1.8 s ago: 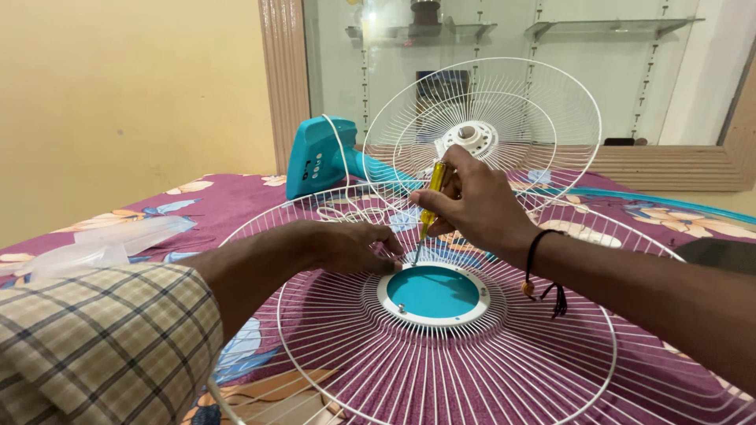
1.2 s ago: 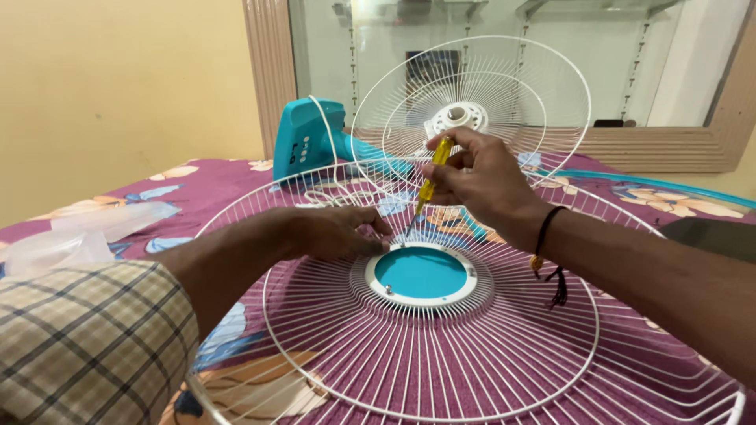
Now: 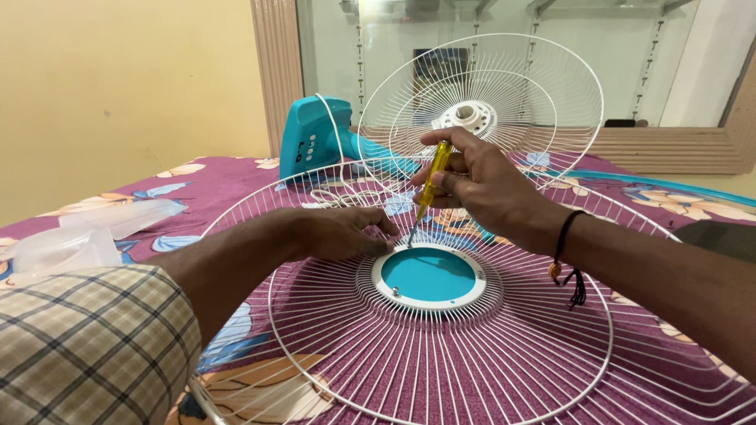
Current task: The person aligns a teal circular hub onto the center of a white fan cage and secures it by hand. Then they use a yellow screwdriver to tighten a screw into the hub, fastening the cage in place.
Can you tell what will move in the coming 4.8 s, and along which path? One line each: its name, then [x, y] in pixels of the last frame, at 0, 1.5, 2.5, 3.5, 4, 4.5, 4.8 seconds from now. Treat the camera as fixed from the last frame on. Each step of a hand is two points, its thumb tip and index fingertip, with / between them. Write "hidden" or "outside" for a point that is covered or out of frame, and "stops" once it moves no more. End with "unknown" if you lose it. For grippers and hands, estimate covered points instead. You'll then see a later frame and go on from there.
yellow screwdriver: [430, 187] [409, 189] [452, 164] [432, 189] [417, 188] stops
right hand: [440, 175]/[423, 142] [402, 180]/[396, 159] [451, 149]/[457, 133] [442, 176]/[428, 155] [415, 176]/[407, 157] [411, 175]/[414, 153] [403, 179]/[423, 158]

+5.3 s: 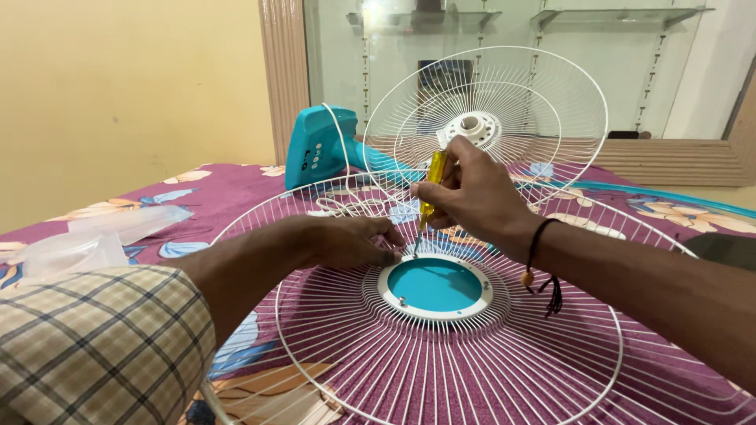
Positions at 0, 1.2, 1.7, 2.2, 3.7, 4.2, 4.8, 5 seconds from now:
yellow screwdriver: [429, 198] [440, 199] [433, 197] [417, 195] [445, 194] [444, 189] [439, 197] [439, 197]
right hand: [416, 185]/[440, 171] [444, 192]/[426, 159] [436, 193]/[413, 158] [413, 184]/[399, 165] [436, 183]/[451, 163] [451, 181]/[437, 141] [446, 191]/[429, 150] [442, 192]/[423, 151]

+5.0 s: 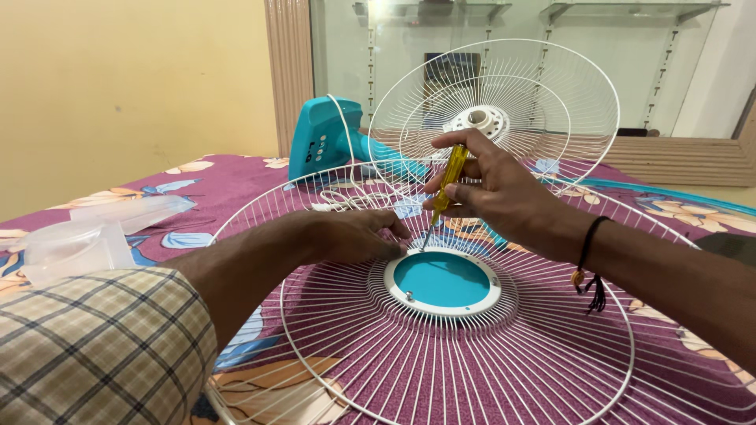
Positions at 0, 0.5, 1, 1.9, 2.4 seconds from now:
yellow screwdriver: [445, 191] [445, 189] [445, 191] [420, 190] [420, 191]
right hand: [449, 186]/[430, 144] [454, 183]/[437, 143] [453, 185]/[435, 144] [420, 187]/[398, 154] [415, 184]/[403, 159]

